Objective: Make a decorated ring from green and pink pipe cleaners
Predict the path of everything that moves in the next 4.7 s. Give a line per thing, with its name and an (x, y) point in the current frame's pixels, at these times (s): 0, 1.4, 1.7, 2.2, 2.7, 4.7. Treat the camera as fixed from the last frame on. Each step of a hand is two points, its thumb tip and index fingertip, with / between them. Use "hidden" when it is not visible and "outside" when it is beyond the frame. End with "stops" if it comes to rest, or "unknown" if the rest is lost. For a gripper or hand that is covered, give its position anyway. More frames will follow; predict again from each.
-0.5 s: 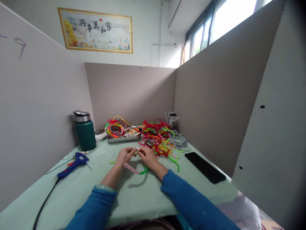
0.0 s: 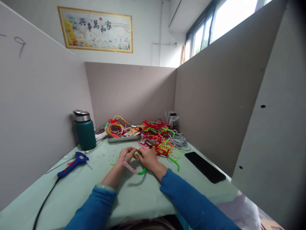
ring wrapped in green and pink pipe cleaners: (141, 173) (138, 169) (140, 166) (140, 168) (145, 166) (131, 167)
left hand: (138, 149)/(139, 152) (133, 143)/(129, 145) (129, 140)/(124, 141) (135, 146)/(132, 151) (142, 148)/(145, 146) (141, 153)/(140, 153)
right hand: (138, 154)/(138, 153) (142, 149)/(141, 153) (144, 147)/(143, 151) (144, 147)/(143, 150) (145, 147)/(143, 150) (139, 150)/(137, 149)

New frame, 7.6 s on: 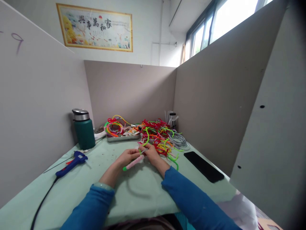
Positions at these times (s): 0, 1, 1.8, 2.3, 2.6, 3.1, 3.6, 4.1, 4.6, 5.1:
ring wrapped in green and pink pipe cleaners: (126, 168) (130, 175) (130, 175) (129, 174) (129, 173) (129, 174) (130, 171) (129, 173) (129, 173) (131, 175)
left hand: (142, 154)/(141, 157) (138, 150)/(135, 153) (139, 149)/(136, 152) (137, 149)/(135, 151) (134, 149)/(133, 151) (133, 149)/(133, 150) (136, 146)/(135, 145) (138, 147)/(136, 146) (139, 148)/(138, 147) (141, 148)/(138, 151)
right hand: (139, 148)/(140, 150) (144, 143)/(139, 149) (138, 151)/(137, 144) (136, 157)/(134, 148) (138, 157)/(135, 145) (137, 152)/(136, 144) (140, 146)/(137, 152) (137, 153)/(137, 160) (135, 155)/(137, 157) (139, 149)/(139, 149)

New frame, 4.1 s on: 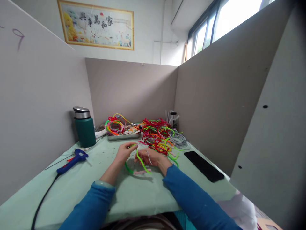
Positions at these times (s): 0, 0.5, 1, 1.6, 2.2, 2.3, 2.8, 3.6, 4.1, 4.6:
left hand: (138, 146)/(137, 145) (139, 147)/(138, 146) (141, 146)/(139, 149) (142, 150)/(140, 153) (143, 149)/(140, 152) (143, 149)/(140, 152) (143, 150)/(138, 154) (140, 147)/(137, 152) (137, 148)/(137, 150) (137, 148)/(138, 149)
right hand: (138, 151)/(137, 158) (136, 153)/(138, 155) (140, 147)/(139, 148) (142, 145)/(143, 143) (142, 144)/(144, 147) (143, 143)/(145, 146) (140, 146)/(141, 147) (138, 153)/(138, 148) (137, 153)/(137, 154) (142, 143)/(138, 149)

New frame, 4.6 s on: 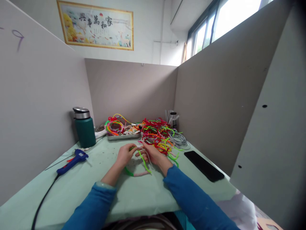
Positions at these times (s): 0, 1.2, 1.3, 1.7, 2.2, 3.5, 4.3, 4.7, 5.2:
right hand: (142, 143)/(138, 150) (140, 149)/(141, 153) (140, 148)/(141, 152) (140, 147)/(139, 149) (143, 144)/(142, 143) (141, 145)/(143, 150) (138, 154)/(137, 149) (139, 154)/(139, 153) (139, 162)/(135, 154)

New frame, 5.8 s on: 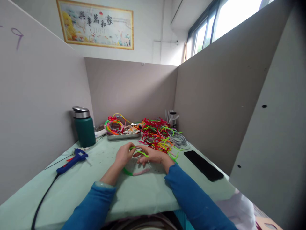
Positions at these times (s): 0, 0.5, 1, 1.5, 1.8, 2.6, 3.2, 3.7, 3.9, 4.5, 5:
right hand: (141, 163)/(134, 148) (141, 152)/(136, 147) (140, 151)/(139, 153) (139, 151)/(141, 153) (140, 153)/(141, 153) (141, 147)/(141, 149) (139, 151)/(139, 153) (142, 148)/(142, 155) (145, 143)/(140, 150) (142, 151)/(144, 155) (139, 155)/(141, 157)

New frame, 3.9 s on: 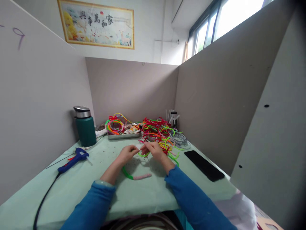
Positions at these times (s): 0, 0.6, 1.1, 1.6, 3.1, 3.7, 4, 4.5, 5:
right hand: (145, 143)/(141, 150) (142, 151)/(144, 154) (139, 155)/(142, 157) (140, 152)/(142, 155) (140, 151)/(141, 152) (143, 142)/(143, 152) (146, 139)/(142, 151) (140, 153)/(141, 157) (140, 151)/(141, 153)

